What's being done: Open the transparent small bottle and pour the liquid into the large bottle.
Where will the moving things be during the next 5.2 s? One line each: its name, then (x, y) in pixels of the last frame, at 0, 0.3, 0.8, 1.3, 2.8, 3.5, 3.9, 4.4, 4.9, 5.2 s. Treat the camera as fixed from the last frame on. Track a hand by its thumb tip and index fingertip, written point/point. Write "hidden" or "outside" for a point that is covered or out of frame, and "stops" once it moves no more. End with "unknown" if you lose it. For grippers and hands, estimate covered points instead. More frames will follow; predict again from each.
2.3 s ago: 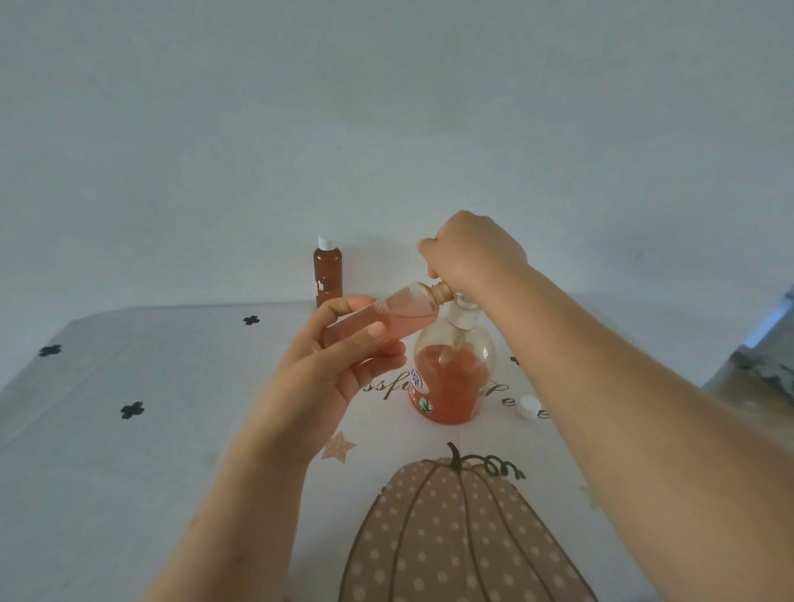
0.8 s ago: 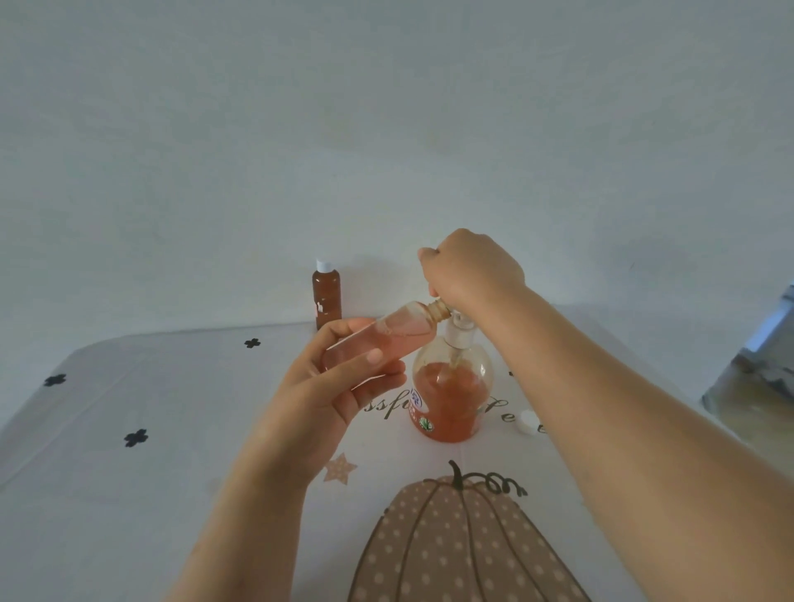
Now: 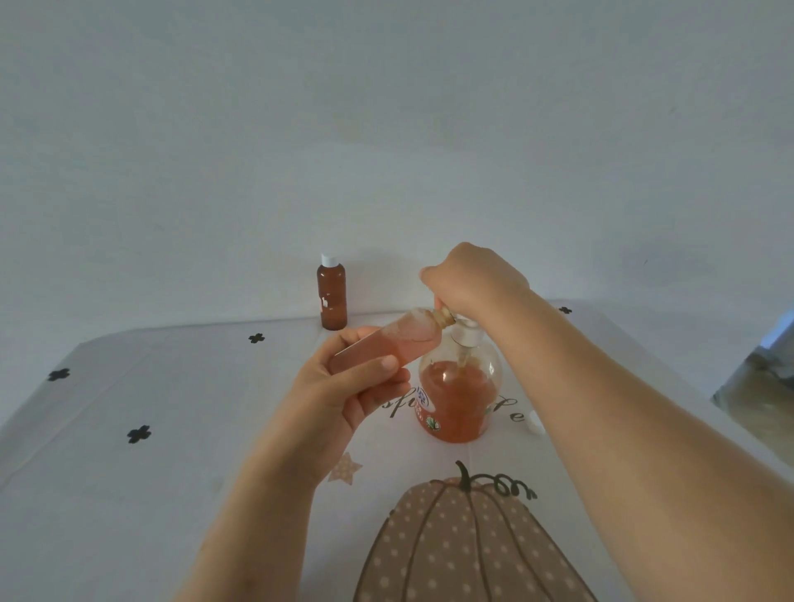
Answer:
left hand: (393, 368)/(386, 338) (392, 366)/(387, 339) (386, 356)/(387, 330) (391, 363)/(384, 334) (390, 363)/(387, 337) (390, 352)/(390, 329) (391, 354)/(387, 331) (389, 359)/(386, 336) (391, 352)/(388, 330) (387, 352)/(386, 336)
right hand: (439, 275)/(436, 296) (438, 274)/(436, 297) (442, 246)/(455, 274) (438, 265)/(443, 289) (432, 266)/(439, 292) (438, 250)/(445, 277) (436, 258)/(442, 285) (436, 268)/(438, 292) (439, 257)/(444, 282) (434, 261)/(439, 290)

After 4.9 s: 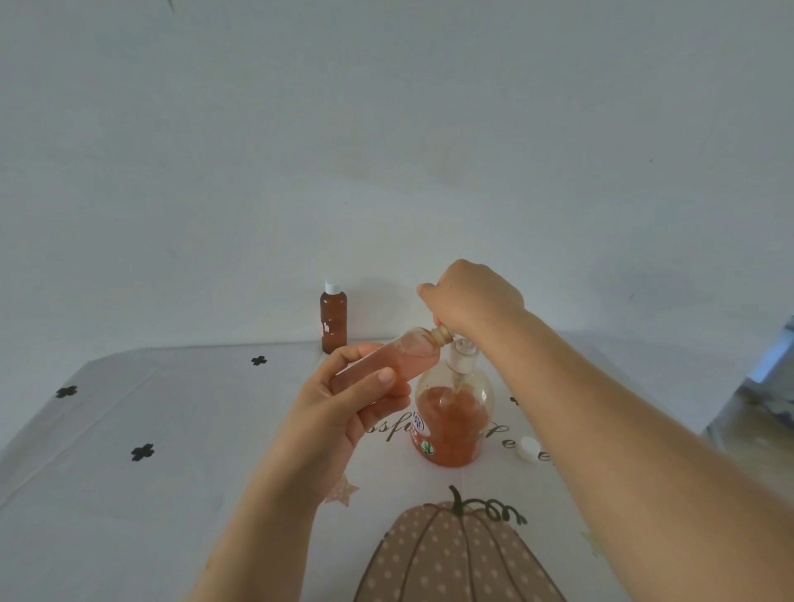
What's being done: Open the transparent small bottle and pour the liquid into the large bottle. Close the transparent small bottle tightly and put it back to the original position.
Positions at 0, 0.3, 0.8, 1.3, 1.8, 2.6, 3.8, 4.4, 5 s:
small transparent bottle: (390, 362) (388, 366) (387, 369) (390, 363) (388, 367) (389, 364) (387, 368) (383, 372) (406, 412)
left hand: (389, 377)/(387, 356) (386, 377)/(385, 361) (386, 383)/(384, 363) (387, 374)/(388, 358) (385, 377)/(386, 363) (390, 380)/(387, 355) (391, 387)/(387, 358) (387, 395)/(377, 368) (409, 442)/(394, 404)
right hand: (435, 288)/(440, 312) (431, 292)/(435, 319) (430, 297)/(433, 322) (435, 290)/(439, 313) (432, 296)/(434, 320) (437, 289)/(439, 310) (437, 287)/(439, 308) (455, 259)/(448, 286) (520, 304)/(500, 313)

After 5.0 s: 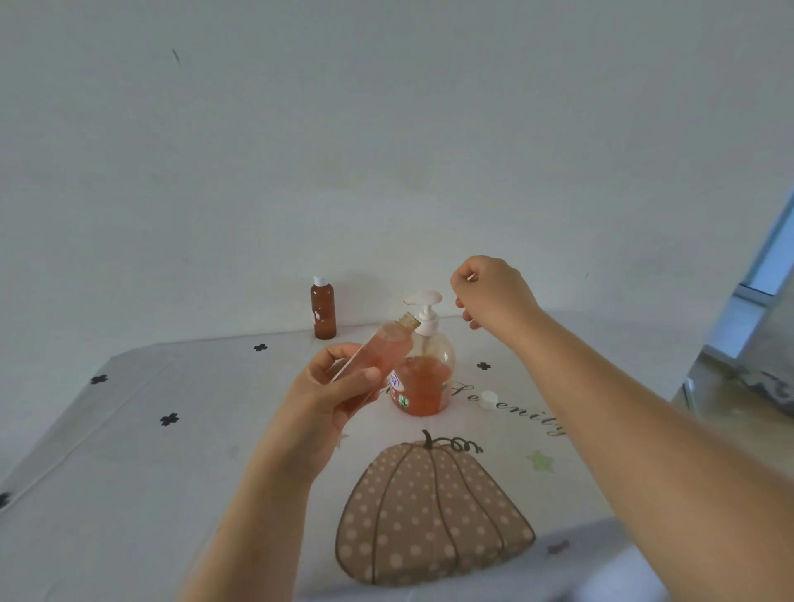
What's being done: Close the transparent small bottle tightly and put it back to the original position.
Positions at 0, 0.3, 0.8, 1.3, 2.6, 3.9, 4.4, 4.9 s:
small transparent bottle: (376, 360) (417, 382) (422, 395) (415, 394) (410, 385) (394, 372) (383, 382) (321, 364)
small white bottle cap: (488, 400) (488, 400) (488, 402) (467, 337) (443, 351) (423, 328) (417, 326) (345, 307)
left hand: (378, 380)/(368, 356) (418, 408)/(410, 363) (425, 416)/(419, 387) (421, 413)/(408, 380) (419, 410)/(411, 372) (410, 396)/(409, 367) (399, 404)/(405, 380) (335, 382)/(329, 359)
right hand: (468, 279)/(454, 288) (485, 358)/(474, 351) (486, 398)/(478, 390) (468, 340)/(458, 329) (439, 349)/(431, 348) (427, 344)/(439, 377) (406, 331)/(424, 360) (322, 312)/(337, 333)

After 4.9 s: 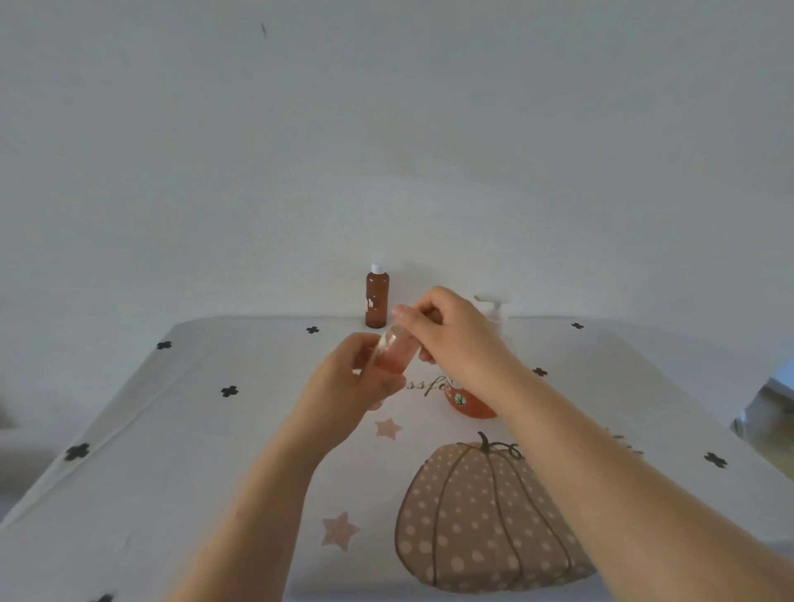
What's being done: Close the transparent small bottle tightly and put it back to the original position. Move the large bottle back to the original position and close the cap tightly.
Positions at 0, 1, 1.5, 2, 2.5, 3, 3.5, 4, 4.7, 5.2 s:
small transparent bottle: (392, 353) (322, 300) stops
small white bottle cap: (414, 297) (320, 268) stops
small brown bottle: (377, 297) (375, 296) (357, 296) stops
large pump soap bottle: (473, 382) (473, 382) (473, 382) (473, 382) (473, 382) (473, 382) (473, 382) (472, 371) (439, 326) (425, 304)
left hand: (399, 372)/(393, 348) (327, 290)/(318, 292) (330, 313)/(318, 296) (333, 310)/(316, 292) (321, 317)/(300, 289) (334, 319)/(339, 296) (434, 371)/(438, 342) (457, 360)/(458, 329) (419, 330)/(420, 309) (406, 307)/(412, 283)
right hand: (394, 300)/(406, 323) (371, 304)/(383, 295) (348, 313)/(364, 303) (351, 312)/(366, 304) (357, 314)/(375, 298) (389, 332)/(393, 306) (513, 370)/(518, 343) (464, 393)/(495, 338) (452, 331)/(460, 306) (438, 311)/(448, 279)

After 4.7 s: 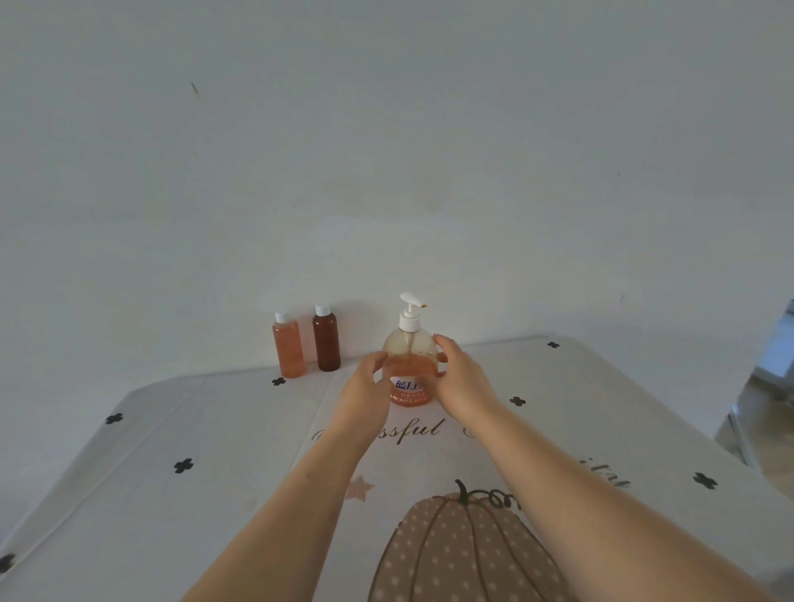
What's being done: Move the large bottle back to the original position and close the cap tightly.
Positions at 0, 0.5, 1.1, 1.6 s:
large pump soap bottle: (409, 365) (395, 342) stops
left hand: (386, 374)/(387, 350) (374, 348)/(378, 322) (420, 279)/(395, 267) (379, 285)/(397, 269)
right hand: (421, 370)/(429, 342) (409, 348)/(416, 313) (388, 348)/(413, 309) (390, 347)/(412, 312)

